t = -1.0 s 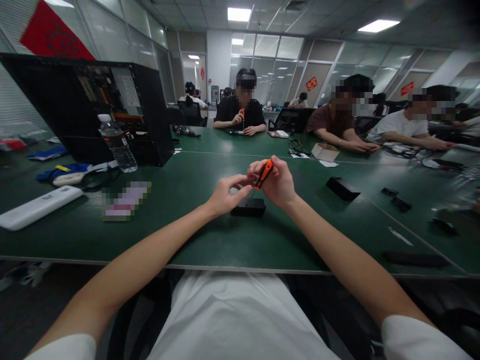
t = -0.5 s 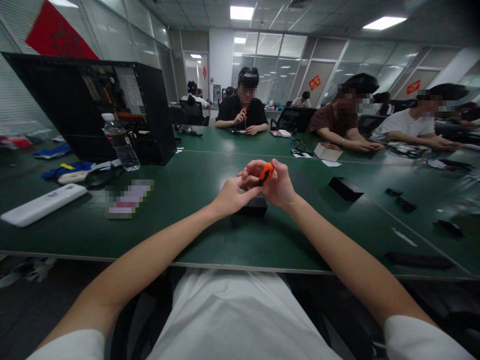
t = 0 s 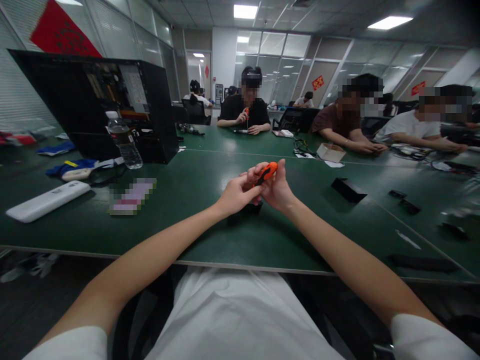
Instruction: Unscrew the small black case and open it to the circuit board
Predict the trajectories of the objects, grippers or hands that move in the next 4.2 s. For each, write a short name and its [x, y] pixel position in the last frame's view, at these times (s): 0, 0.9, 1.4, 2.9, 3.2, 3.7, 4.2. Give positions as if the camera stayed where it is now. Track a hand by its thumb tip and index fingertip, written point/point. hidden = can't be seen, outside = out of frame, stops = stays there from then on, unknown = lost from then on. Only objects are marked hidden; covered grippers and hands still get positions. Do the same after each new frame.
orange and black screwdriver: [265, 175] [256, 171] [255, 169] [280, 179] [277, 179] [277, 180] [273, 183]
left hand: [266, 189]/[261, 187] [260, 187]/[261, 175] [257, 186]/[251, 190] [260, 204]/[255, 197] stops
right hand: [280, 159]/[257, 173] [253, 173]/[250, 171] [255, 173]/[246, 173] [287, 155]/[287, 159] [282, 158]/[283, 162] [284, 158]/[283, 164] [277, 161]/[276, 168]

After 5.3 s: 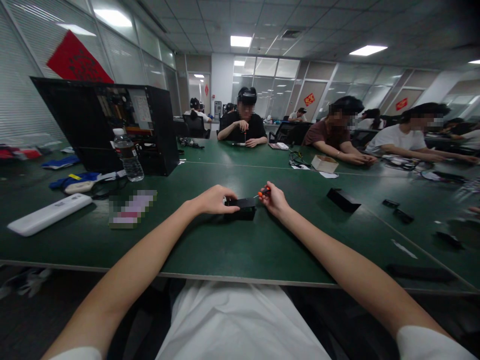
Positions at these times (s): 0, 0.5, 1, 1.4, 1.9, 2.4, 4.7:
orange and black screwdriver: [262, 193] [258, 190] [256, 192] [255, 192] [254, 194] [253, 193] [239, 197]
flat black case lid: [241, 203] [241, 202] [239, 200] [237, 198] [236, 197] [237, 193] [229, 185]
left hand: [238, 210]/[238, 203] [238, 209]/[238, 201] [236, 206]/[236, 198] [234, 204]/[235, 196] [233, 202]/[235, 194] [234, 198]/[234, 192] [225, 180]/[228, 190]
right hand: [266, 181]/[261, 183] [262, 179]/[262, 184] [256, 184]/[254, 185] [255, 185]/[252, 186] [254, 186]/[250, 187] [253, 185]/[250, 186] [251, 255]/[246, 240]

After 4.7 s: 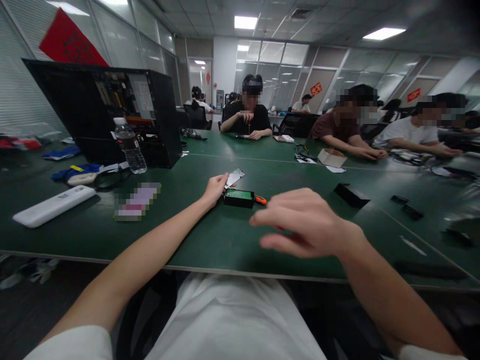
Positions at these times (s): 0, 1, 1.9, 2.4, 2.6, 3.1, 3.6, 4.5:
small black case with green circuit board: [239, 198] [351, 199] [379, 223] stops
flat black case lid: [234, 178] [244, 184] [275, 208] [348, 193] [389, 217] [381, 214] [385, 216] [385, 216]
left hand: [230, 172]/[233, 182] [240, 184]/[242, 182] [265, 209]/[271, 205] [259, 201]/[265, 198] [260, 203]/[266, 203] stops
right hand: [267, 252]/[260, 236] [349, 208]/[349, 192] [290, 198]/[283, 198] [351, 198]/[344, 188] [393, 220]/[392, 211] [385, 222]/[384, 217] [392, 192]/[388, 196] unknown

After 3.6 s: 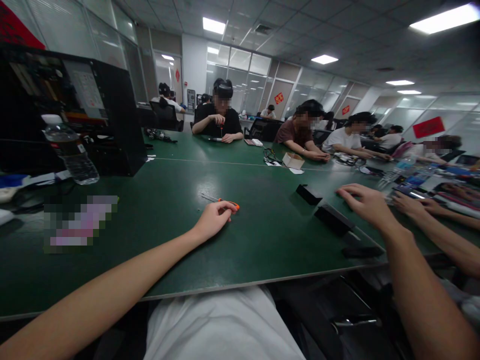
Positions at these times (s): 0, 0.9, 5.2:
left hand: [232, 211]/[238, 213] [234, 213]/[240, 216] [89, 319]/[101, 323]

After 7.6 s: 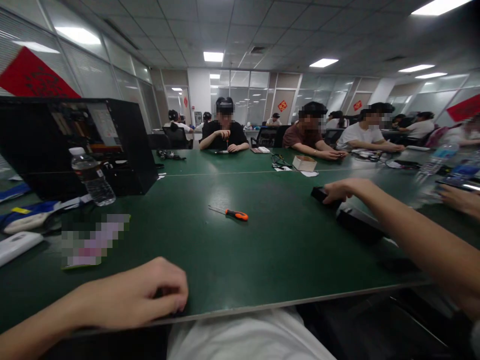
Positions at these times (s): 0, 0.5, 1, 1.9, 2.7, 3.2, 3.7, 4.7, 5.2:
orange and black screwdriver: [233, 214] [233, 214] [230, 215] hidden [256, 199] [259, 199] [260, 199] [245, 204] [239, 208]
small closed black case: [325, 196] [243, 256] [243, 262] [240, 244] [240, 245] [240, 244] [240, 245] [238, 244] [235, 244]
left hand: [186, 305]/[175, 318] [233, 266]/[239, 228] [243, 263]/[244, 248] [241, 246]/[244, 232] [241, 245]/[245, 233] [241, 245]/[246, 232] [242, 246]/[246, 233] [240, 250]/[242, 230] [232, 249]/[234, 233]
right hand: [326, 173]/[318, 182] [259, 256]/[260, 246] [238, 222]/[245, 218] unknown

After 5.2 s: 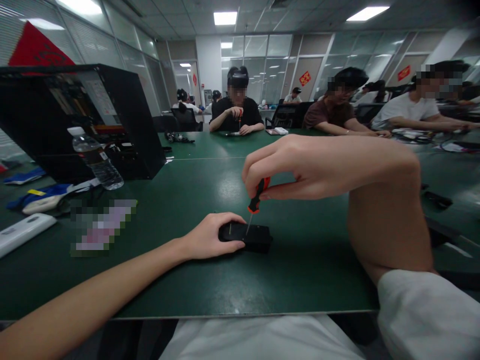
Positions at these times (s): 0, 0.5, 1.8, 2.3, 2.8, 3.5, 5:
orange and black screwdriver: [255, 202] [251, 207] [243, 194] [250, 206] [323, 220] [312, 218] [305, 221]
small closed black case: [246, 237] [246, 238] [250, 238] [252, 239] [256, 240] stops
left hand: [243, 246]/[246, 226] [244, 246]/[246, 227] [247, 230]/[252, 235] [251, 234]/[257, 234] [273, 254]/[268, 234] [272, 251]/[267, 234] [275, 264]/[269, 236]
right hand: [264, 198]/[258, 207] [259, 202]/[254, 213] [238, 212]/[234, 196] [241, 214]/[252, 212] [321, 222]/[318, 231] [312, 218]/[310, 231] [303, 226]/[304, 218]

